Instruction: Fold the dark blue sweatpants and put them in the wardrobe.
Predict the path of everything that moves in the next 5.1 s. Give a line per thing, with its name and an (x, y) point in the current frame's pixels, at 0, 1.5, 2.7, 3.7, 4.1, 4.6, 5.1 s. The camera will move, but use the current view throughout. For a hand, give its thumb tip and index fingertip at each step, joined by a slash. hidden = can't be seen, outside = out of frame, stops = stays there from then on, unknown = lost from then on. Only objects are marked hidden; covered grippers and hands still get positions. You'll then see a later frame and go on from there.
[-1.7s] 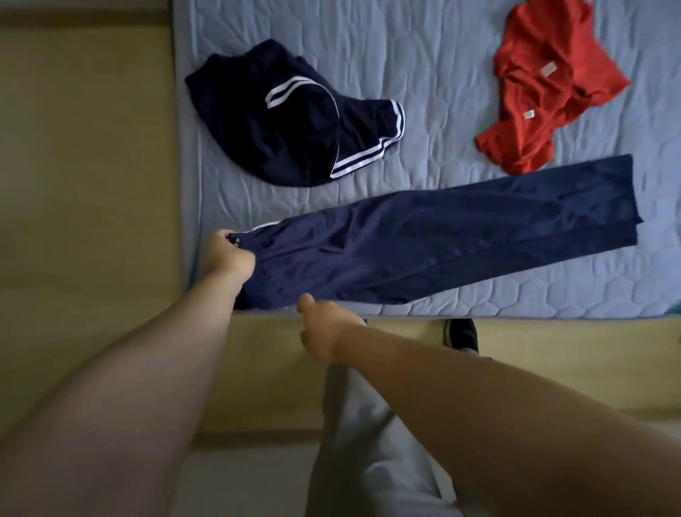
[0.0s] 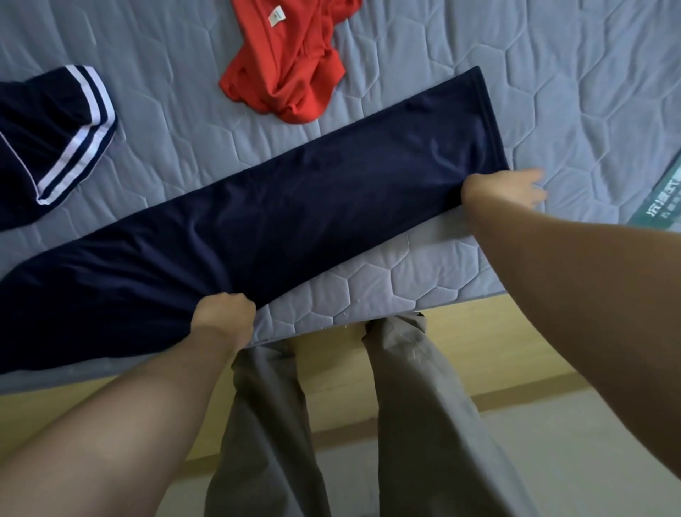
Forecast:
dark blue sweatpants with white stripes: (239, 235) (396, 234) (404, 221) (360, 222) (232, 256) (207, 269) (190, 272)
left hand: (243, 314)/(237, 322) (463, 155)/(451, 149) (530, 132)/(539, 114) (262, 163)/(267, 149) (108, 222)/(98, 212) (80, 246)/(70, 251) (126, 273)/(84, 239)
right hand: (476, 182)/(513, 178) (535, 132)/(547, 139) (558, 143)/(566, 173) (265, 270)/(259, 228) (110, 321)/(99, 289) (85, 335)/(81, 308) (267, 198)/(271, 200)

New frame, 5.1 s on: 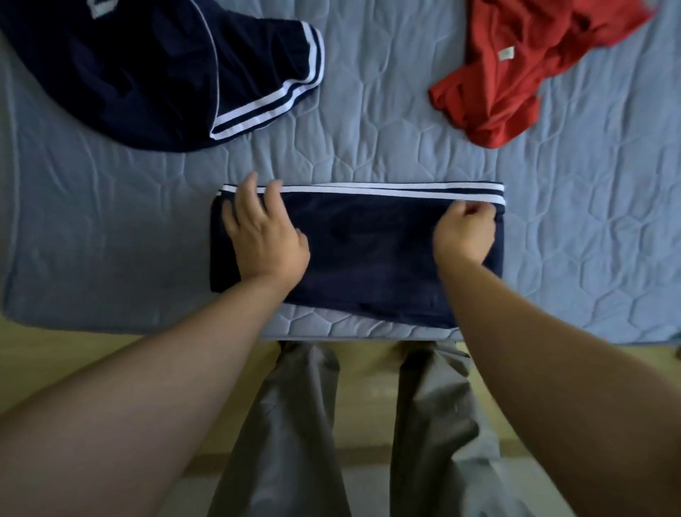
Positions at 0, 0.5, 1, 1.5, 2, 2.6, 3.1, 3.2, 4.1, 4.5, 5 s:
dark blue sweatpants with white stripes: (362, 250) (412, 273) (439, 258) (442, 269) (424, 261) (416, 251) (460, 258) (496, 256) (427, 247) (416, 248) (417, 249)
left hand: (293, 232)/(274, 187) (506, 199)/(497, 184) (505, 206)/(494, 200) (515, 201)/(502, 191) (522, 195)/(499, 188) (496, 197)/(487, 181) (531, 178)/(526, 186) (570, 187)/(573, 187) (378, 193)/(373, 175) (384, 233)/(369, 235) (391, 251)/(380, 246)
right hand: (466, 203)/(462, 206) (513, 204)/(508, 206) (512, 195)/(509, 192) (492, 297)/(488, 291) (482, 304)/(485, 301) (485, 300)/(479, 290) (532, 298)/(530, 292) (581, 303)/(580, 299) (360, 310)/(362, 266) (345, 307)/(345, 276) (506, 172)/(480, 203)

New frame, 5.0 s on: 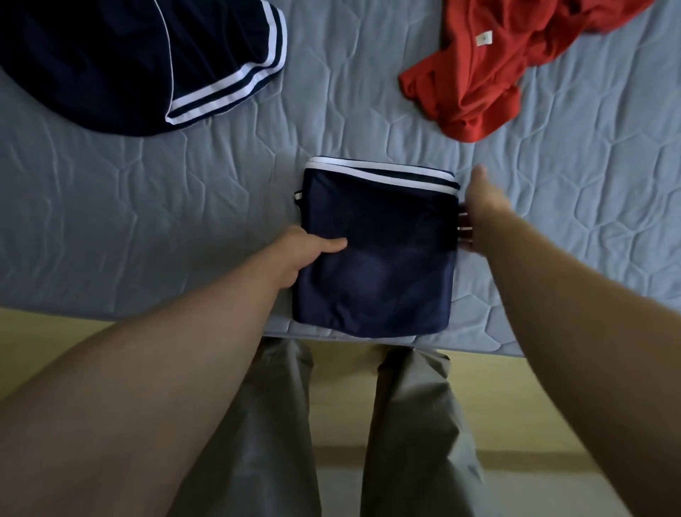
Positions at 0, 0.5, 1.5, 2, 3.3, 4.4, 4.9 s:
dark blue sweatpants with white stripes: (378, 247) (295, 255) hidden hidden hidden hidden hidden
left hand: (348, 248)/(339, 243) (240, 278)/(234, 235) unknown
right hand: (475, 168)/(448, 201) (408, 242)/(419, 245) unknown

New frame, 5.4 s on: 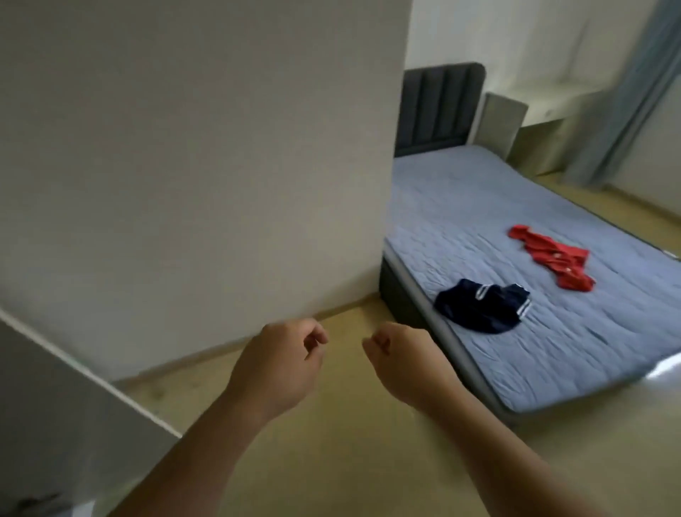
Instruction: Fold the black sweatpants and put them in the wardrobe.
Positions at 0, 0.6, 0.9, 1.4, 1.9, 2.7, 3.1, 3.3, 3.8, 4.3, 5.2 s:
black sweatpants with white stripes: (484, 306) (484, 306) (484, 306) (484, 306) (486, 307) (606, 260) outside outside outside outside outside
left hand: (323, 341)/(324, 341) (570, 318)/(571, 318) (541, 298)/(543, 298) (503, 318)/(499, 314) (501, 313)/(490, 293) (626, 222)/(619, 220) outside outside outside outside outside
right hand: (364, 335)/(380, 355) (634, 324)/(644, 343) (624, 297)/(616, 299) (579, 302)/(573, 302) (563, 303)/(560, 307) (615, 252)/(619, 251) outside outside outside outside outside

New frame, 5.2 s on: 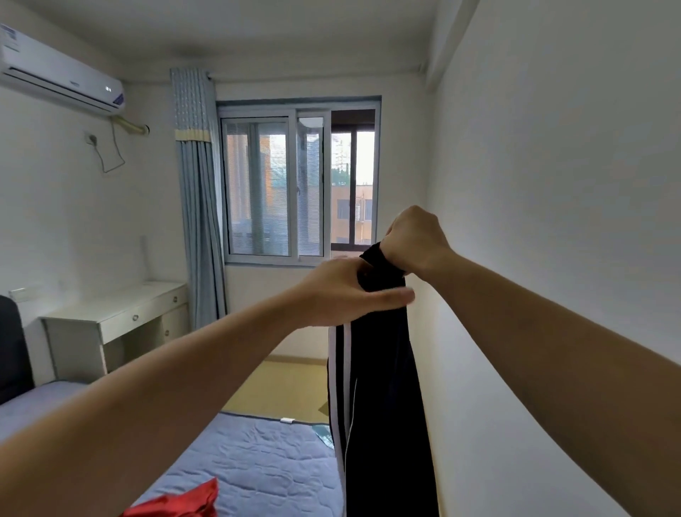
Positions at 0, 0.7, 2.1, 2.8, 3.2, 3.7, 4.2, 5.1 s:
black sweatpants with white stripes: (381, 405) (346, 407) (357, 396) (288, 373) (293, 351) (312, 320) (299, 309) outside
left hand: (407, 291)/(388, 298) (364, 304)/(361, 303) (338, 272)/(341, 266) (293, 272)/(295, 288) (298, 278)/(301, 287) (305, 252)/(304, 253) (280, 287)/(281, 284) outside
right hand: (385, 245)/(389, 247) (375, 291)/(387, 296) (369, 277)/(373, 278) (313, 283)/(317, 291) (315, 287)/(318, 291) (318, 260)/(320, 256) (298, 293)/(302, 287) outside

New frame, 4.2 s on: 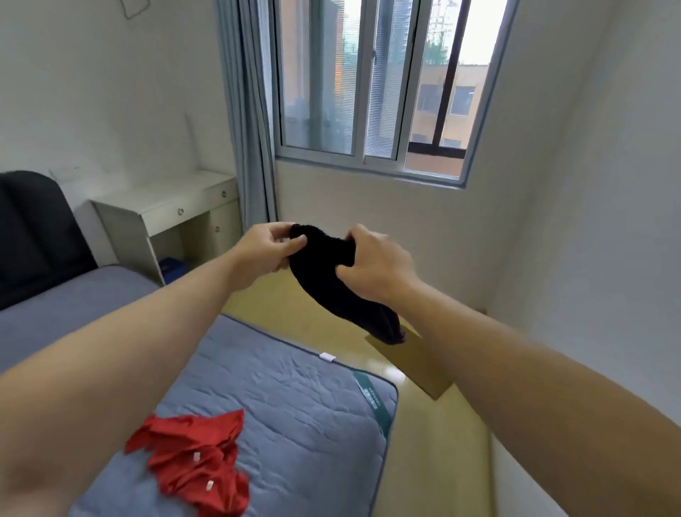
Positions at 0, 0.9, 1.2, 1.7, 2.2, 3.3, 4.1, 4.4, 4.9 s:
black sweatpants with white stripes: (338, 290) outside outside outside outside outside outside outside outside
left hand: (306, 239)/(309, 232) outside unknown
right hand: (339, 262)/(349, 247) outside unknown

